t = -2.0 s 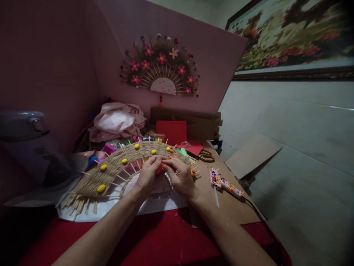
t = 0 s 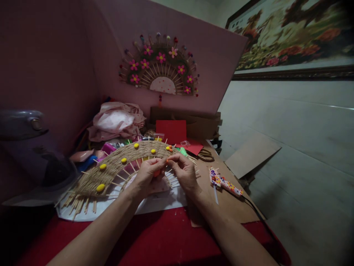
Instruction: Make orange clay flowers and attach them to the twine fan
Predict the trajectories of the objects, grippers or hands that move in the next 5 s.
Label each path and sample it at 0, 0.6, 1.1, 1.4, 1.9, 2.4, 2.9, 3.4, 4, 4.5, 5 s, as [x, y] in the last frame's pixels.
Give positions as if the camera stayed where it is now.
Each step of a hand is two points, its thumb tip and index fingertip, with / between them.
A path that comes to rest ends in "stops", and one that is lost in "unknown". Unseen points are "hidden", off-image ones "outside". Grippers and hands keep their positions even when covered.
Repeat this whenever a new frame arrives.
left hand: [168, 159]/[166, 167] [167, 161]/[165, 169] [163, 158]/[165, 160] [162, 157]/[165, 161] [167, 157]/[166, 164] [171, 163]/[169, 163] [167, 159]/[163, 168] [167, 159]/[163, 169] [169, 160]/[168, 158] [168, 165]/[171, 160] [165, 156]/[165, 162]
right hand: [169, 159]/[168, 161] [167, 161]/[168, 165] [166, 167]/[162, 167] [167, 168]/[162, 165] [169, 163]/[164, 159] [172, 157]/[170, 160] [168, 161]/[167, 161] [168, 162]/[166, 159] [168, 163]/[170, 152] [173, 163]/[172, 149] [169, 162]/[169, 155]

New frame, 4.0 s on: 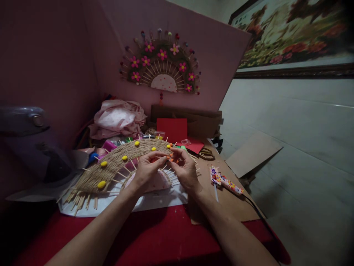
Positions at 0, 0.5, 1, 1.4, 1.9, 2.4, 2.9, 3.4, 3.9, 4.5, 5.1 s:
left hand: [169, 158]/[168, 156] [169, 163]/[171, 158] [165, 154]/[165, 160] [167, 155]/[164, 165] [167, 156]/[163, 166] [168, 157]/[162, 167] [168, 156]/[164, 166] stops
right hand: [168, 161]/[171, 150] [174, 161]/[173, 147] [170, 160]/[170, 153] [169, 161]/[168, 159] stops

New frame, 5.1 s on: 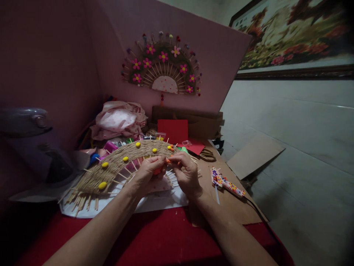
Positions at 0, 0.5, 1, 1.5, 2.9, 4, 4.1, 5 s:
small orange clay petal: [168, 161] [169, 161] [168, 160] [169, 161] [167, 139] [168, 143] stops
left hand: [167, 158]/[165, 166] [169, 159]/[165, 168] [167, 156]/[166, 165] [169, 158]/[165, 166] [168, 140]/[167, 138] [168, 143]/[169, 141] [168, 143]/[169, 142] [165, 141]/[168, 144]
right hand: [170, 163]/[169, 162] [170, 163]/[169, 161] [171, 162]/[170, 161] [171, 164]/[169, 161] [185, 150]/[181, 151] [185, 150]/[186, 152] stops

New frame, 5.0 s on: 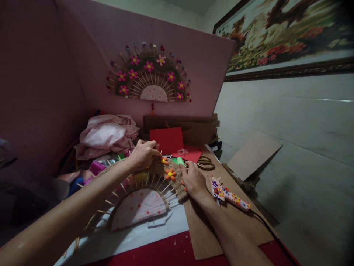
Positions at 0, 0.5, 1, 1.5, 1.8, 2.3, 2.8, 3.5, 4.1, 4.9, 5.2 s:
left hand: [158, 155]/[162, 157] [157, 159]/[164, 158] [158, 162]/[162, 161] [155, 164]/[159, 163] [157, 163]/[160, 161] [160, 155]/[164, 158] [162, 156]/[164, 159] [156, 160]/[160, 160] [156, 161]/[163, 160] [153, 165]/[160, 161] [154, 176]/[159, 174]

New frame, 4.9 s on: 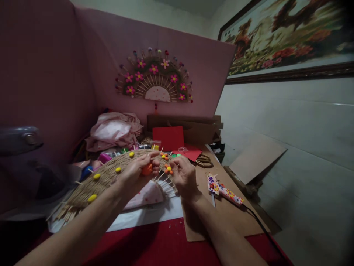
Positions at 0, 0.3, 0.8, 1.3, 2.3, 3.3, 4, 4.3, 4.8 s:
orange clay lump: [147, 170] [147, 173] [147, 178] [146, 184] [144, 179] [143, 187] [140, 188] [139, 189] [136, 190]
small orange clay petal: hidden hidden [154, 175] [151, 178] [151, 179] [149, 181] [150, 180] stops
left hand: [153, 156]/[159, 153] [153, 165]/[158, 164] [153, 169]/[159, 173] [149, 174]/[149, 174] [150, 178]/[149, 177] [150, 183]/[146, 181] [149, 176]/[147, 185] [150, 177]/[151, 183] [149, 179]/[151, 174]
right hand: [172, 162]/[170, 167] [149, 183]/[148, 176] [155, 178]/[154, 179] [151, 181]/[150, 181] [153, 181]/[152, 183] [149, 186]/[149, 186] [151, 182]/[151, 183] [152, 181]/[152, 183] [154, 180]/[153, 180]

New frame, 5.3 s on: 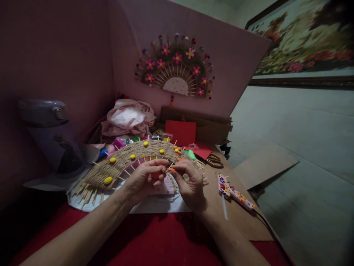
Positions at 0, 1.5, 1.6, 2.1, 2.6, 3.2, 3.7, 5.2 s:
left hand: [165, 168]/[167, 162] [168, 166]/[163, 176] [170, 168]/[165, 176] [168, 166]/[163, 176] [169, 167]/[167, 173] [167, 165]/[162, 176] [168, 167]/[166, 174] [168, 166]/[166, 172]

